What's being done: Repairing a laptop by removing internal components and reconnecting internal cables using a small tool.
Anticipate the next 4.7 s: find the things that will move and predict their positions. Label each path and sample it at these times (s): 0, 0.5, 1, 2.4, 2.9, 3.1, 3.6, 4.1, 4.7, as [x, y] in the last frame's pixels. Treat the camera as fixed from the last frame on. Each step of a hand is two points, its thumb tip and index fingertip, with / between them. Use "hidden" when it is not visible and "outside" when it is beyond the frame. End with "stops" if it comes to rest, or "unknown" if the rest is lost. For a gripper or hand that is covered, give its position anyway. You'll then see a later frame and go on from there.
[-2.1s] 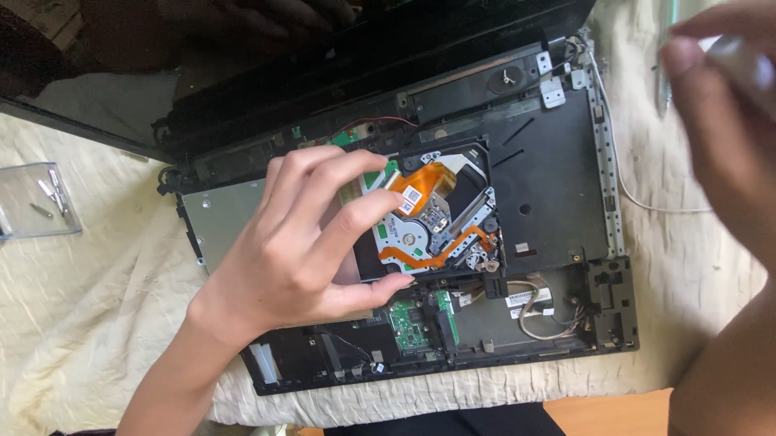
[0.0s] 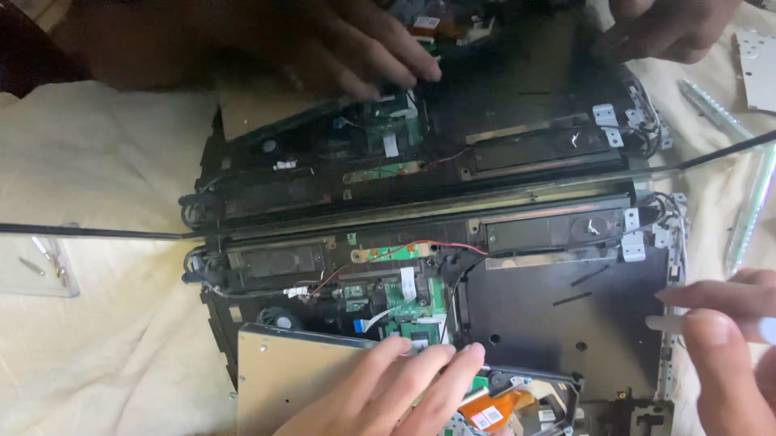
black HP laptop: [430, 272] [430, 272] [426, 255] outside outside outside outside [367, 363] [367, 363]
optical drive with open tray: [406, 400] outside outside hidden hidden hidden outside outside outside
left hand: [472, 424]/[478, 351] outside outside unknown
right hand: [702, 319]/[669, 306] outside/[746, 277] [742, 109]/[743, 26] outside outside outside outside [564, 329]/[551, 295] [581, 326]/[591, 308]

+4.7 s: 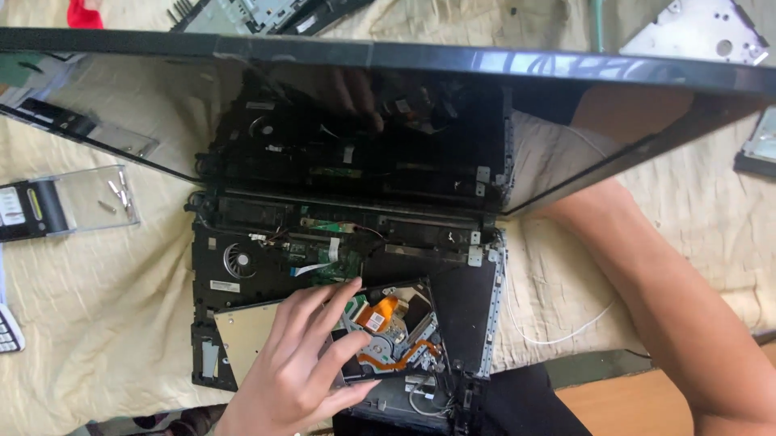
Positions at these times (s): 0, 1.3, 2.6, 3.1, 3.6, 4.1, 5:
black HP laptop: [346, 224] [346, 224] [350, 204] [338, 154] [339, 147] stops
optical drive with open tray: [330, 345] [330, 356] [325, 351] [341, 250] [356, 225] [361, 217] [362, 222]
small silver screwdriver: hidden [605, 389] [594, 106] outside outside [474, 122] [444, 132]
left hand: [384, 381]/[361, 341] [383, 392]/[372, 340] [377, 391]/[366, 336] [393, 285]/[377, 218] [416, 256]/[393, 169] [418, 251]/[407, 161] [420, 251]/[400, 153]
right hand: [462, 135]/[463, 119] [527, 310]/[537, 322] [504, 108]/[577, 102] outside outside [425, 139]/[450, 125] [416, 150]/[426, 148]

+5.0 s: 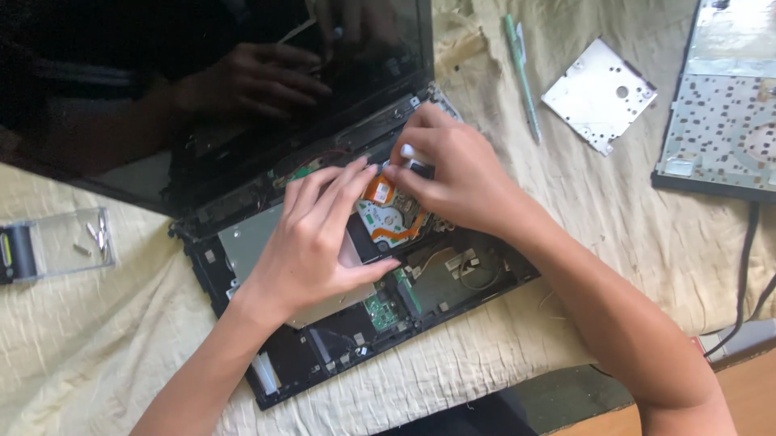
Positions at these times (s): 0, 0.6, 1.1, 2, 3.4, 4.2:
optical drive with open tray: [339, 236] [337, 242] [343, 247] [343, 257] [339, 239] [339, 239]
small silver screwdriver: [410, 154] [411, 153] [417, 156] [419, 155] [442, 130] [437, 147]
left hand: [396, 265]/[371, 170] [394, 266]/[371, 196] [396, 270]/[378, 187] [398, 274]/[377, 192] [403, 271]/[375, 184] [390, 241]/[374, 208]
right hand: [386, 170]/[395, 169] [384, 167]/[393, 165] [394, 181]/[396, 175] [385, 169]/[404, 168] [426, 117]/[414, 116] [437, 111]/[417, 145]

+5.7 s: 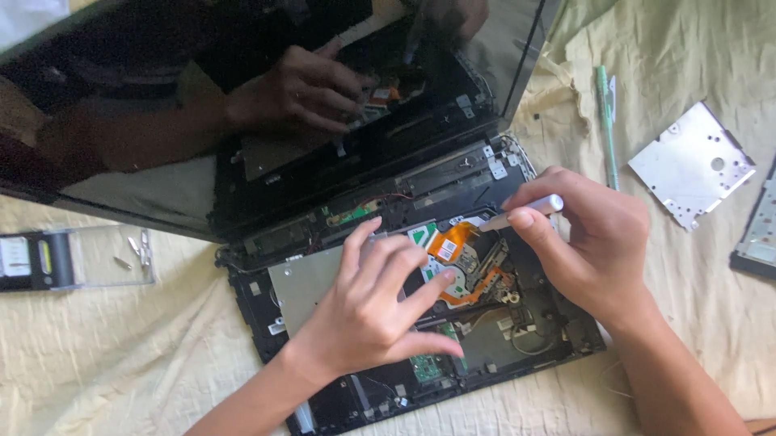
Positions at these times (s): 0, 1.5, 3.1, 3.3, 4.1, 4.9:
small silver screwdriver: [519, 214] hidden [651, 285] [634, 276] [559, 239] [590, 234]
square perforated metal cover plate: [691, 166] [691, 166] [529, 242] [445, 288] [439, 257] [454, 262]
left hand: [468, 354]/[446, 273] [461, 324]/[459, 275] [391, 318]/[405, 229] [347, 286]/[380, 206] [415, 297]/[359, 195] [428, 312]/[373, 216]

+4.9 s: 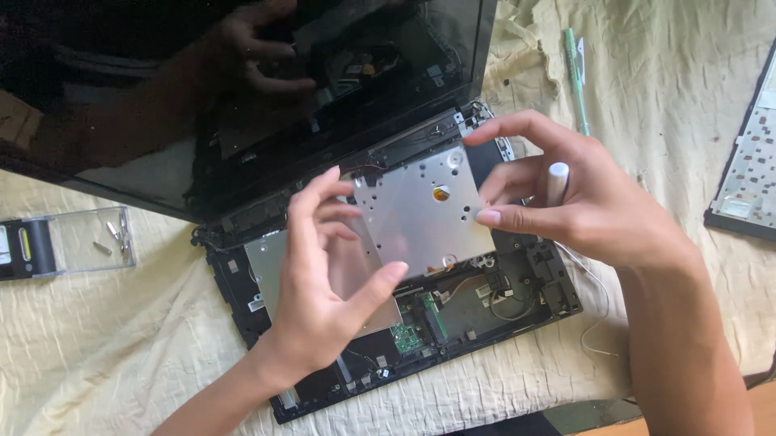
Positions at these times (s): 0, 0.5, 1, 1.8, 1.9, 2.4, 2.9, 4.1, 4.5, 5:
small silver screwdriver: [557, 184] [526, 216] [550, 186] [544, 187] [542, 188] [568, 156] [577, 148] [563, 155] [558, 156] [529, 176]
square perforated metal cover plate: [422, 214] [394, 286] [428, 206] [435, 247] [436, 248] [430, 243] [433, 237] [439, 232] stops
left hand: [401, 269]/[344, 177] [376, 261]/[385, 257] [391, 268]/[351, 179] [442, 321]/[411, 220] [442, 309]/[415, 224] [435, 297]/[413, 228] [438, 289]/[421, 216] [439, 281]/[435, 220] [444, 283]/[438, 218] [440, 278]/[437, 217]
right hand: [483, 226]/[468, 151] [466, 256]/[438, 220] [472, 229]/[472, 200] [470, 225]/[454, 192] [469, 227]/[452, 193] [514, 158]/[490, 112] [525, 136]/[504, 105] [514, 153]/[491, 123] [505, 159]/[481, 149] [472, 213]/[478, 192]

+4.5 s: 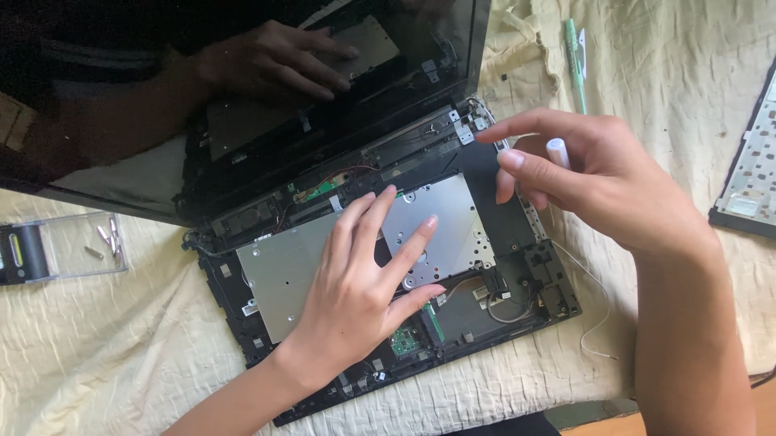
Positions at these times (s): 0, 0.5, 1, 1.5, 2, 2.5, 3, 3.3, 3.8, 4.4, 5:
small silver screwdriver: [558, 155] [528, 175] [517, 176] [517, 176] [517, 180] [518, 182] [517, 181] [518, 181] [517, 181] [510, 189] [511, 188]
square perforated metal cover plate: [436, 234] [433, 230] [435, 227] [435, 223] [436, 220] stops
left hand: [440, 285]/[433, 220] [436, 280]/[432, 218] [426, 274]/[425, 210] [423, 285]/[413, 208] [425, 287]/[410, 211] [428, 286]/[409, 211] [426, 286]/[411, 212] [427, 274]/[407, 229] [427, 281]/[410, 227] [428, 281]/[410, 233] [427, 277]/[411, 234]
right hand: [502, 159]/[478, 148] [469, 214]/[475, 191] [463, 239]/[484, 186] [465, 231]/[482, 182] [463, 235]/[482, 192] [464, 223]/[486, 200] [463, 221]/[488, 199] [464, 222]/[488, 198] [466, 220]/[488, 196] [461, 242]/[497, 209] [462, 233]/[497, 207]

